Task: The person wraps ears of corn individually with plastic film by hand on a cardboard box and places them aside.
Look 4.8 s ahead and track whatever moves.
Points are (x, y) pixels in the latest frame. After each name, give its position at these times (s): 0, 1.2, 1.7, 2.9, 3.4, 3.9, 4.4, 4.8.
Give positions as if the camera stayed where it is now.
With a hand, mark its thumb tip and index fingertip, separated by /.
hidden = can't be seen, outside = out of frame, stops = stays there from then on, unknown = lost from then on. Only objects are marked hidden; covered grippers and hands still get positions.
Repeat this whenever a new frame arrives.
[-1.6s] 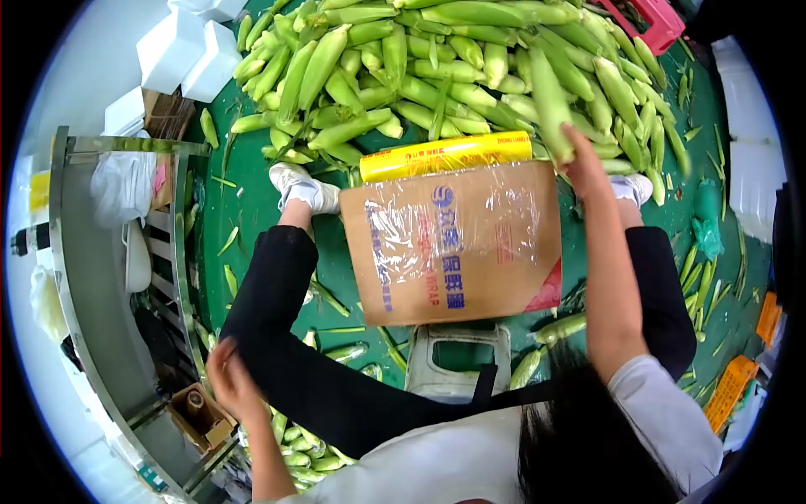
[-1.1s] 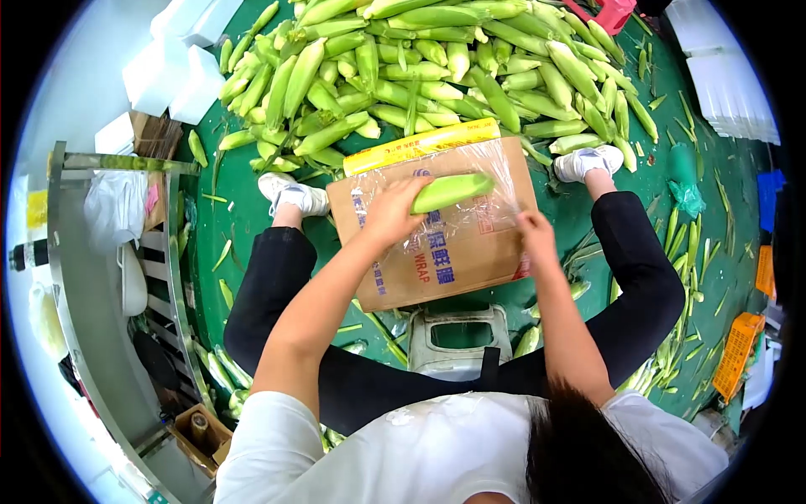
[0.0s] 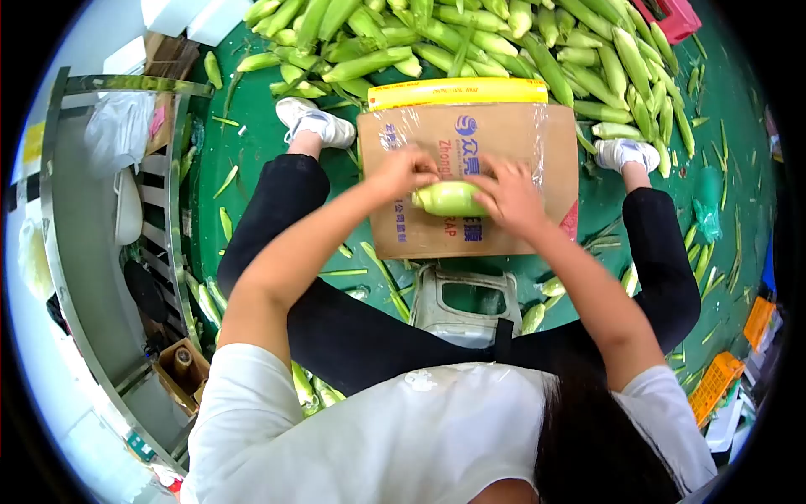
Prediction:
green ear of corn: (453, 199) (527, 286) (186, 322) hidden hidden hidden hidden hidden
green ear of corn: hidden hidden hidden (503, 121) (459, 133) (454, 149) (460, 182) (478, 149)
left hand: (432, 182)/(432, 163) (511, 169)/(507, 127) (116, 325)/(129, 312) (471, 155)/(484, 106) (441, 161)/(442, 127) (400, 169)/(399, 164) (429, 170)/(423, 146) (457, 65)/(455, 44)
right hand: (477, 195)/(472, 174) (533, 286)/(500, 272) (530, 164)/(518, 160) (541, 166)/(554, 157) (471, 146)/(475, 117) (481, 164)/(468, 134) (490, 166)/(476, 145) (449, 164)/(457, 131)

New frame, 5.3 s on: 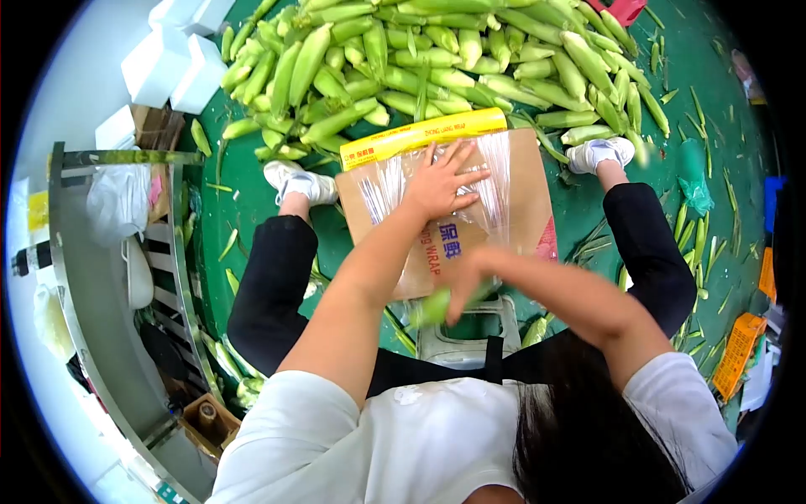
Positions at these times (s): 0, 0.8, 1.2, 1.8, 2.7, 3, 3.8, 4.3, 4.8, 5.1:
green ear of corn: (451, 300) (426, 385) (282, 291) hidden hidden hidden hidden hidden hidden hidden
green ear of corn: hidden hidden hidden (562, 71) (587, 281) (596, 238) (456, 197) (443, 194) (441, 215) (448, 226)
corn husk leaf: hidden hidden hidden hidden (629, 307) (671, 262) hidden hidden hidden hidden
left hand: (477, 197)/(487, 171) (208, 353)/(231, 357) (239, 277)/(252, 250) (280, 423)/(263, 413) (567, 316)/(593, 321) (580, 272)/(588, 255) (429, 216)/(437, 185) (402, 234)/(393, 221) (388, 229)/(387, 223) (422, 205)/(416, 184)
right hand: (457, 327)/(442, 303) (436, 408)/(414, 394) (446, 316)/(433, 319) (557, 89)/(570, 68) (657, 271)/(650, 228) (695, 260)/(703, 247) (450, 175)/(454, 175) (477, 155)/(485, 138) (476, 228)/(453, 202) (465, 211)/(448, 194)

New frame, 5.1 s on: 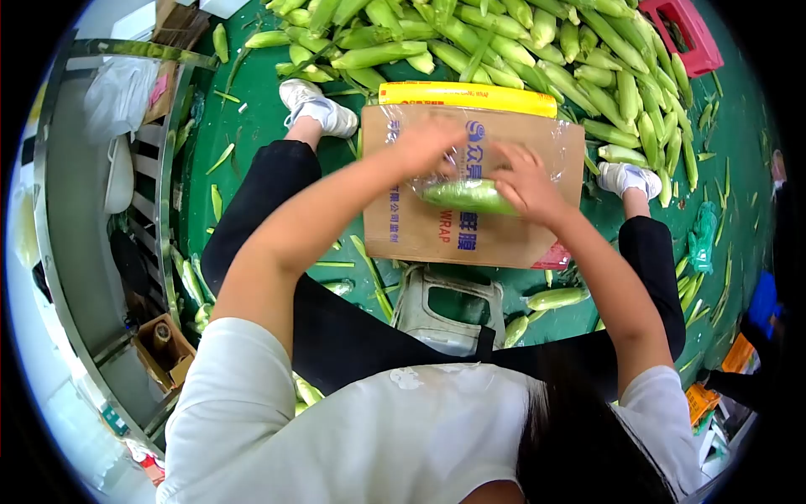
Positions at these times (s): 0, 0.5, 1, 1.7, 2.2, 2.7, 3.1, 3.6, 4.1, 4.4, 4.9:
green ear of corn: (476, 197) (495, 136) (488, 249) (499, 365) (344, 359) hidden hidden hidden hidden hidden hidden
green ear of corn: hidden hidden hidden hidden hidden (627, 90) (543, 107) (493, 143) (464, 147) (480, 167) (471, 148)
left hand: (453, 166)/(454, 142) (516, 65)/(521, 54) (531, 194)/(553, 177) (446, 333)/(496, 311) (293, 403)/(334, 407) (224, 390)/(221, 386) (463, 149)/(447, 132) (450, 160)/(467, 122) (429, 201)/(427, 181) (410, 180)/(410, 175) (469, 52)/(464, 35)
right hand: (500, 186)/(488, 163) (482, 153)/(480, 113) (480, 273)/(463, 256) (495, 351)/(465, 352) (458, 310)/(419, 313) (615, 101)/(641, 97) (579, 131)/(565, 132) (575, 190)/(570, 198) (475, 165)/(473, 123) (487, 187)/(476, 158) (472, 110)/(484, 104)

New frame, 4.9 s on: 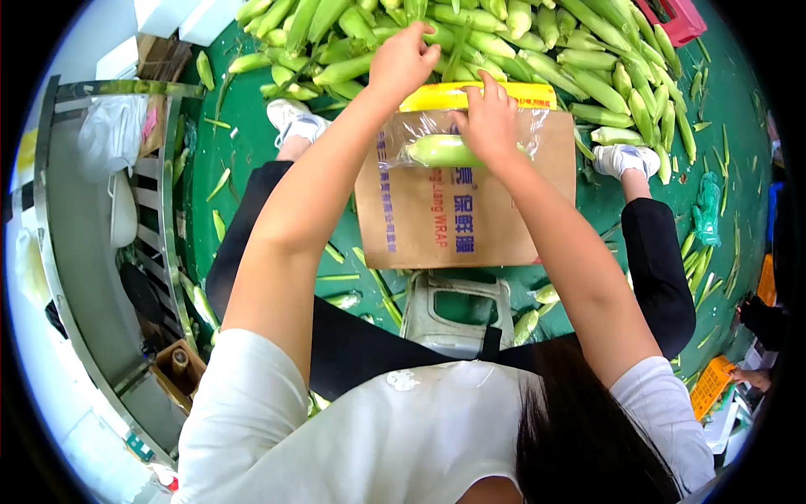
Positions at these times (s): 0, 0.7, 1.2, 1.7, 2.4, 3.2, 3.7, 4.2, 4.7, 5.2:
green ear of corn: (456, 151) (445, 339) (474, 295) hidden hidden hidden hidden hidden hidden hidden
green ear of corn: hidden hidden hidden (642, 91) (522, 215) (492, 142) (450, 136) (455, 208) (478, 151) (663, 368)
left hand: (442, 54)/(435, 37) (503, 165)/(522, 151) (426, 252)/(446, 241) (242, 390)/(231, 391) (500, 258)/(479, 186) (466, 156)/(478, 118) (414, 171)/(403, 155) (443, 185)/(447, 173) (506, 113)/(514, 100) (500, 204)/(527, 188)
right hand: (452, 112)/(464, 105) (437, 348)/(423, 325) (477, 293)/(448, 313) (634, 114)/(646, 94) (579, 205)/(545, 163) (566, 172)/(560, 173) (473, 152)/(457, 116) (485, 207)/(478, 184) (462, 169)/(463, 135) (652, 385)/(657, 338)

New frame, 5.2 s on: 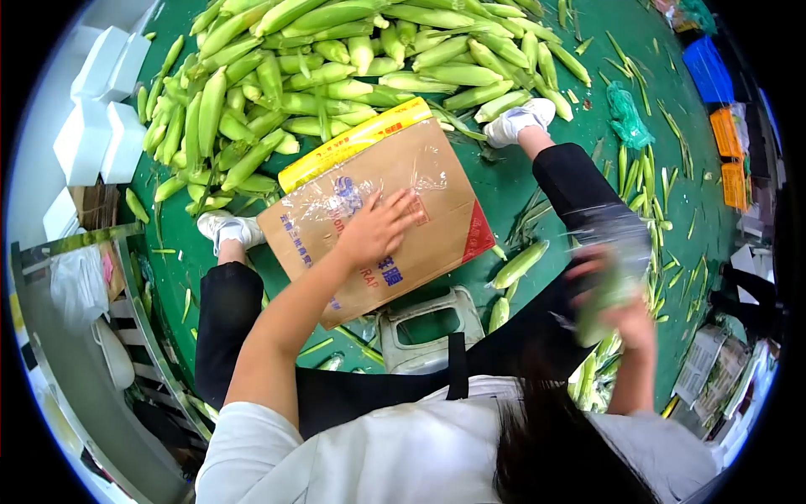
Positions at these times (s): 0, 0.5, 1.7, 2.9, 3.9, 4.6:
green ear of corn: hidden hidden (412, 219) (352, 182) (359, 223) (432, 319)
left hand: (400, 229)/(415, 204) (411, 249)/(421, 218) (418, 245)/(386, 206) (305, 245)/(307, 237) (395, 164)/(401, 144) (389, 277)/(391, 249)
right hand: (599, 320)/(588, 273) (623, 164)/(620, 159) (428, 182)/(448, 171) (393, 193)/(361, 169) (377, 232)/(346, 212) (427, 288)/(401, 319)

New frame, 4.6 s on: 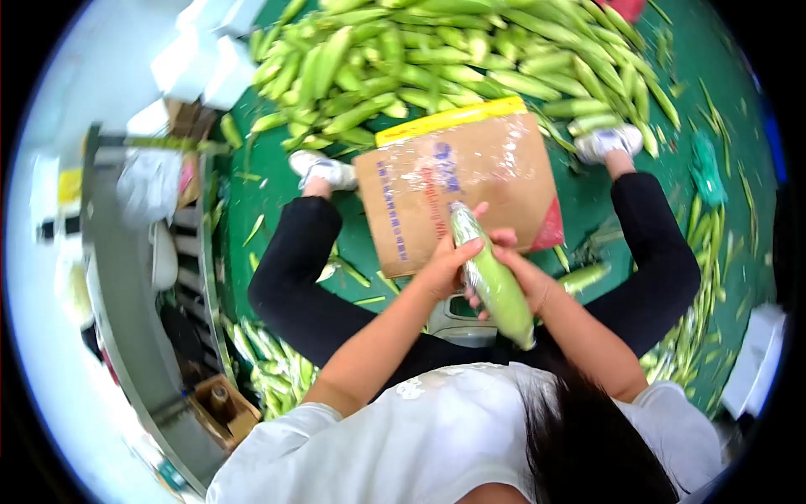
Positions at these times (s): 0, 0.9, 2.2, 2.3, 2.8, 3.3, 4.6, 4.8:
green ear of corn: (492, 277) (287, 393) hidden hidden hidden hidden hidden hidden
green ear of corn: hidden (355, 85) (429, 143) (431, 141) (452, 208) (441, 151) (339, 293) (217, 333)
left hand: (467, 224)/(473, 208) (304, 410)/(296, 401) (408, 193)/(405, 173) (405, 190)/(402, 176) (436, 180)/(434, 174) (434, 110)/(436, 92) (312, 304)/(309, 292) (248, 372)/(244, 367)
right hand: (497, 245)/(464, 270) (355, 84)/(366, 90) (454, 162)/(431, 131) (457, 155)/(430, 128) (475, 214)/(456, 194) (436, 155)/(437, 116) (372, 292)/(346, 271) (351, 128)/(340, 107)

